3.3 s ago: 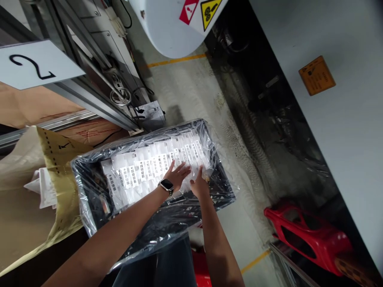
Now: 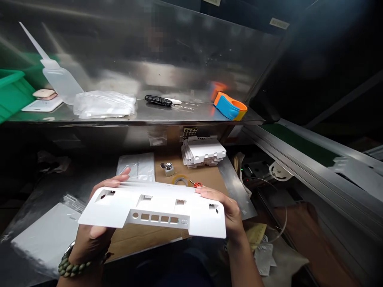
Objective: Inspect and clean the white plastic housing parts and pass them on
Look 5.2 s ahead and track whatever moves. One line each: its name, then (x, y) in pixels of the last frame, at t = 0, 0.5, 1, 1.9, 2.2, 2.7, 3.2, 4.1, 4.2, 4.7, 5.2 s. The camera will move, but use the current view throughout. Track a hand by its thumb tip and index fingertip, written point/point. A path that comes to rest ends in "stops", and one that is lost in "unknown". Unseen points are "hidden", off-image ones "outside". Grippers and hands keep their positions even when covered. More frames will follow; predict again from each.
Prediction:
white plastic housing cover: (154, 209) (171, 194) (181, 198) (186, 190) (185, 188) (179, 194) (172, 201) (89, 253) (90, 247) (99, 207) (115, 203)
small white wipe: hidden hidden hidden hidden hidden hidden hidden (173, 167) (171, 165) (167, 166) (103, 264)
left hand: (104, 225)/(119, 183) (121, 221)/(122, 184) (116, 197)/(154, 183) (123, 197)/(165, 182) (138, 188)/(166, 180) (163, 213)/(164, 204) (96, 233)/(131, 206) outside/(42, 270) (38, 281)/(48, 259) (60, 220)/(83, 201) (98, 205)/(77, 196)
right hand: (208, 204)/(204, 195) (201, 189)/(198, 176) (218, 186)/(212, 180) (230, 176)/(218, 170) (220, 175)/(211, 172) (211, 180)/(205, 174) (206, 191)/(203, 191) (173, 172)/(174, 166) (171, 167)/(172, 163) (167, 165)/(169, 164) (126, 249)/(104, 255)

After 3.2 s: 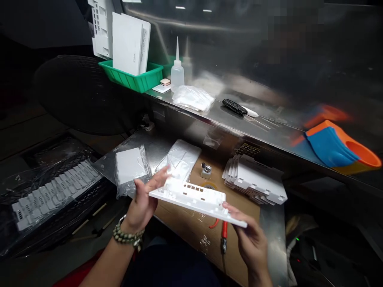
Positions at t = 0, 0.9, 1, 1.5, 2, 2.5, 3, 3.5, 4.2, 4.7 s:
white plastic housing cover: (196, 202) (134, 188) (136, 185) (153, 165) (161, 170) (160, 171) (146, 177) (147, 182) (151, 206) (148, 206)
small white wipe: hidden (211, 173) (210, 169) (207, 168) (138, 202) (146, 198) (196, 184) (195, 190) (197, 167) (164, 179)
left hand: (145, 180)/(169, 180) (111, 187)/(117, 178) (114, 182)/(121, 174) (135, 158)/(148, 155) (154, 164)/(148, 150) (149, 168)/(147, 152) (115, 180)/(123, 165) (114, 184)/(116, 165) (116, 208)/(116, 178) (142, 205)/(141, 176)
right hand: (233, 222)/(230, 218) (209, 176)/(212, 172) (209, 171)/(212, 168) (207, 167)/(210, 167) (151, 206)/(141, 198) (149, 206)/(141, 198) (203, 186)/(200, 180) (203, 193)/(198, 186) (200, 172)/(197, 166) (171, 185)/(166, 176)

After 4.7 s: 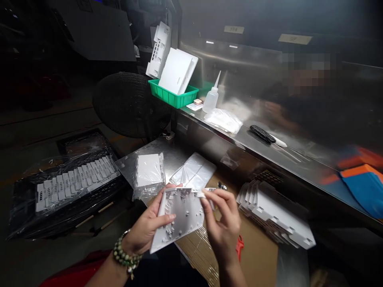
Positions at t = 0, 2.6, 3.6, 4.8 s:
white plastic housing cover: (178, 217) (93, 249) (123, 201) (223, 246)
red air blow gun: (239, 247) (158, 274) (232, 241) (245, 237)
left hand: (174, 214)/(172, 185) (84, 261)/(83, 261) (114, 214)/(114, 205) (190, 188)/(191, 186)
right hand: (206, 201)/(205, 191) (158, 279)/(165, 269) (226, 238)/(223, 249) (248, 274)/(243, 266)

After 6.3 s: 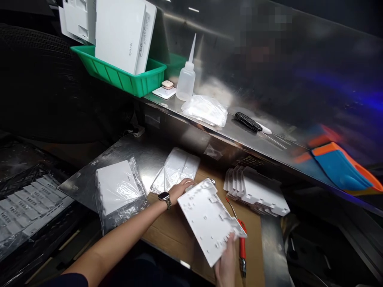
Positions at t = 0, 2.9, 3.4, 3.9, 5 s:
stack of bagged white housings: (119, 190) (105, 195) (19, 211) outside outside
right hand: (231, 232)/(221, 221) (105, 187)/(114, 188) unknown

